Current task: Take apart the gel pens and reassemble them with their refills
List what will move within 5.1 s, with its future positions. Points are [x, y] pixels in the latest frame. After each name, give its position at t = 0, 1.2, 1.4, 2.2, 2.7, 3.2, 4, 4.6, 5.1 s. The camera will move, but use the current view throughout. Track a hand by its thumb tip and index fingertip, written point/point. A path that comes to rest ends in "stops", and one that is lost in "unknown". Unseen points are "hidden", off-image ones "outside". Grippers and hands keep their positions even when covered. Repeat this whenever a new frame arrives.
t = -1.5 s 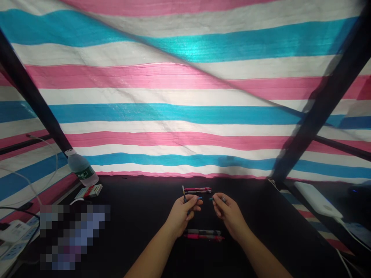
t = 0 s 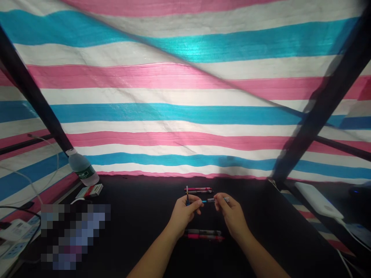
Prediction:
blue gel pen grip section: [200, 202] [193, 201] [195, 201] [186, 189] [187, 193] [189, 196] [189, 195] [191, 198] [191, 201]
black pen refill: [187, 196] [211, 201] [206, 204] [200, 205] stops
left hand: [203, 200]/[201, 203] [199, 203]/[199, 201] [202, 205]/[200, 199] [186, 190]/[185, 189] [193, 194]/[192, 192] [196, 194]/[197, 199] [196, 193]/[197, 196] [197, 198]/[200, 192] [195, 201]/[202, 193]
right hand: [217, 195]/[214, 198] [216, 201]/[211, 197] [209, 206]/[204, 204] [204, 212]/[200, 213] [206, 211]/[204, 214] [205, 211]/[202, 211] [206, 210]/[202, 208] [206, 207]/[203, 205] [207, 207]/[202, 206]

